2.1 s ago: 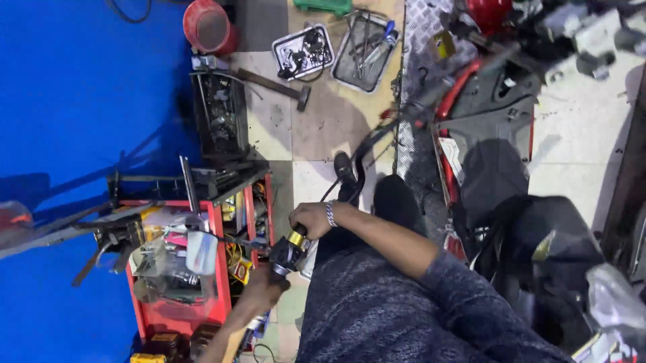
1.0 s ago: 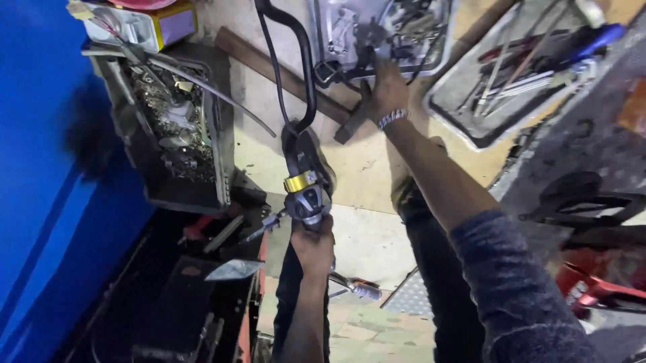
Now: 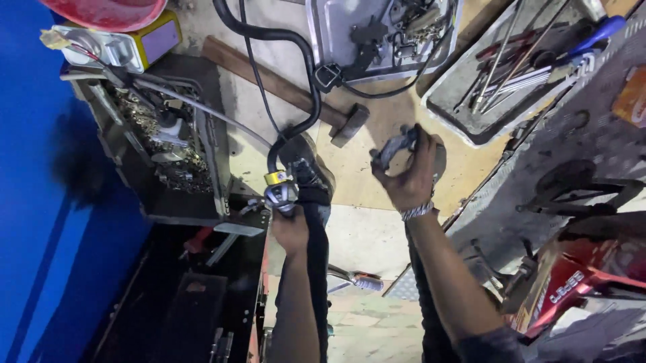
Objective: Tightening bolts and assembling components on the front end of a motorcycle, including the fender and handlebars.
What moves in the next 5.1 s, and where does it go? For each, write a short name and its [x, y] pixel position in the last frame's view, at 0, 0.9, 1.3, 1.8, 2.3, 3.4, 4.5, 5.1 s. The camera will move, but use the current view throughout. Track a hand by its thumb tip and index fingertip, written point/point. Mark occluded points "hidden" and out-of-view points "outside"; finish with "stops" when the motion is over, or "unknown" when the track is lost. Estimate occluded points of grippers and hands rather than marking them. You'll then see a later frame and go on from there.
black motorcycle handlebar with grips and mirror: [264, 33] [354, 22] stops
silver handlebar clamp: [395, 147] [464, 147] [474, 149] [475, 153] [479, 153] [462, 155] [450, 156] [452, 155]
small metal bolt: hidden hidden [461, 152] [470, 158] [473, 158] [442, 166] [431, 167] [433, 165]
left hand: [294, 207]/[288, 209] [344, 25]/[343, 17] [453, 156]/[460, 144] [471, 191]/[469, 182] [476, 187]/[467, 182] [331, 73]/[347, 57] [344, 47]/[355, 9] [343, 26]/[351, 25]
right hand: [376, 160]/[418, 124] [439, 172]/[506, 130] [448, 159]/[520, 129] [452, 170]/[518, 135] [455, 167]/[521, 138] [441, 175]/[497, 138] [427, 175]/[487, 138] [428, 172]/[485, 136]

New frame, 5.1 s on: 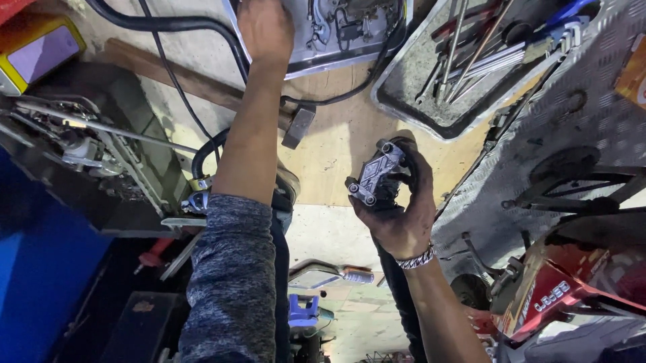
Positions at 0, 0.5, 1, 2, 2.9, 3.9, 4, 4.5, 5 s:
shiny metal tray of small parts: [323, 20] [323, 20] [323, 20] [323, 20] [323, 20] [323, 20] [323, 20] [315, 32] [311, 27]
small metal bolt: [353, 187] [350, 186] [346, 186] [346, 195] [344, 187] [342, 195] [342, 195] [349, 194] [353, 191]
left hand: [270, 8]/[278, 6] [283, 4]/[281, 6] outside/[277, 15] [337, 73]/[322, 66] [324, 23]/[307, 11] [312, 120]/[301, 108] [318, 94]/[309, 85] [341, 47]/[308, 61] [339, 71]/[326, 60]
right hand: [351, 194]/[412, 150] [348, 192]/[404, 147] [346, 195]/[406, 149] [346, 189]/[407, 156] [342, 181]/[402, 148] [346, 191]/[402, 161] [346, 191]/[402, 162] [346, 194]/[407, 162] [349, 195]/[413, 159]

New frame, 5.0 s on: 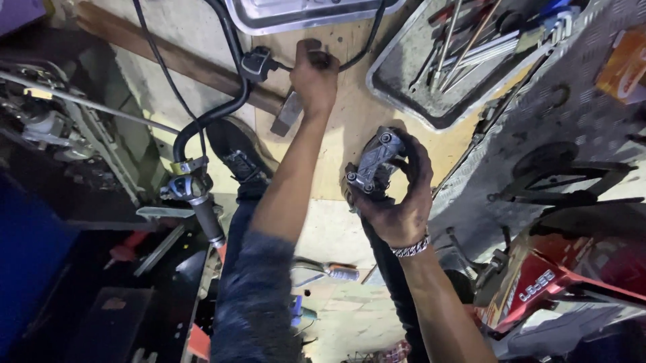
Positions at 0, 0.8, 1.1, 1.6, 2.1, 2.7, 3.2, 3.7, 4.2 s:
black motorcycle handlebar with grips and mirror: [217, 6] [217, 6] [217, 6] [217, 6] [153, 14] [211, 347] hidden hidden hidden
silver handlebar clamp: [373, 160] [351, 175] [335, 181] [311, 180] [312, 215] outside outside outside outside
small metal bolt: [351, 175] hidden hidden [292, 200] [292, 235] hidden hidden hidden hidden
left hand: [334, 57]/[321, 45] [364, 185]/[361, 180] [325, 194]/[347, 174] [246, 141]/[220, 119] [212, 144]/[200, 147] outside unknown
right hand: [347, 180]/[414, 142] [324, 202]/[377, 159] [300, 213]/[366, 160] [299, 203]/[356, 154] [303, 239]/[361, 186] outside unknown

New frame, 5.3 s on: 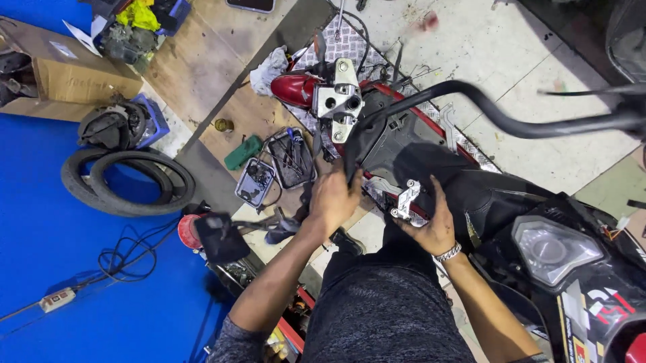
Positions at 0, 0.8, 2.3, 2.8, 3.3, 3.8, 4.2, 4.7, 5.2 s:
black motorcycle handlebar with grips and mirror: [419, 98] [376, 134] [331, 156] [352, 160] [369, 171] [371, 180] [365, 188] [355, 195] [337, 185]
silver handlebar clamp: [406, 200] [383, 179] [335, 242] [329, 272] [321, 284] [313, 295] [326, 274] [331, 235] [348, 251]
left hand: [368, 177]/[352, 176] [344, 200]/[337, 201] [297, 214]/[297, 217] [308, 213]/[308, 223] [324, 215]/[321, 226] [324, 225]/[321, 230] [313, 229]/[308, 233] [306, 241]/[303, 240] [294, 232]/[293, 235]
right hand: [396, 221]/[435, 177] [378, 204]/[395, 152] [341, 260]/[339, 216] [330, 283]/[344, 251] [311, 296]/[339, 275] [296, 311]/[335, 283] [313, 284]/[347, 244] [328, 244]/[348, 217] [334, 259]/[366, 233]

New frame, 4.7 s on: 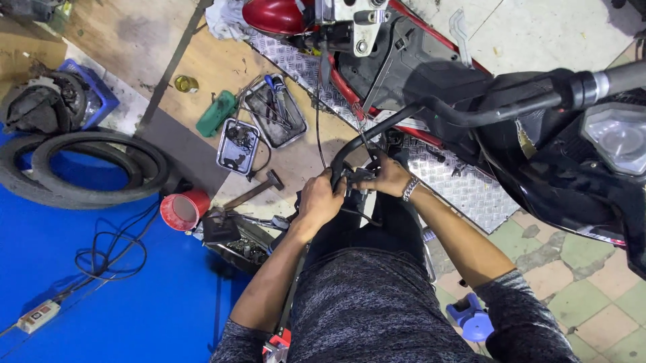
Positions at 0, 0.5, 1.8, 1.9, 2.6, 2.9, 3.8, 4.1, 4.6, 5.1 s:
black motorcycle handlebar with grips and mirror: [392, 120] [365, 113] outside outside outside outside outside outside outside outside
silver handlebar clamp: [361, 176] [394, 187] [442, 17] [441, 11] outside outside outside outside [382, 6] [382, 6]
left hand: [345, 184]/[337, 185] [328, 177]/[323, 181] [410, 61]/[397, 76] [408, 59]/[392, 77] [411, 58]/[394, 77] [411, 58]/[395, 75] [412, 59]/[395, 78] [413, 60]/[400, 76] [416, 57]/[402, 76] [418, 57]/[408, 74]
right hand: [361, 187]/[375, 154] [383, 198]/[409, 164] [443, 49]/outside [438, 40]/outside [389, 21]/outside [384, 21]/outside [384, 27]/outside [389, 7]/outside outside outside

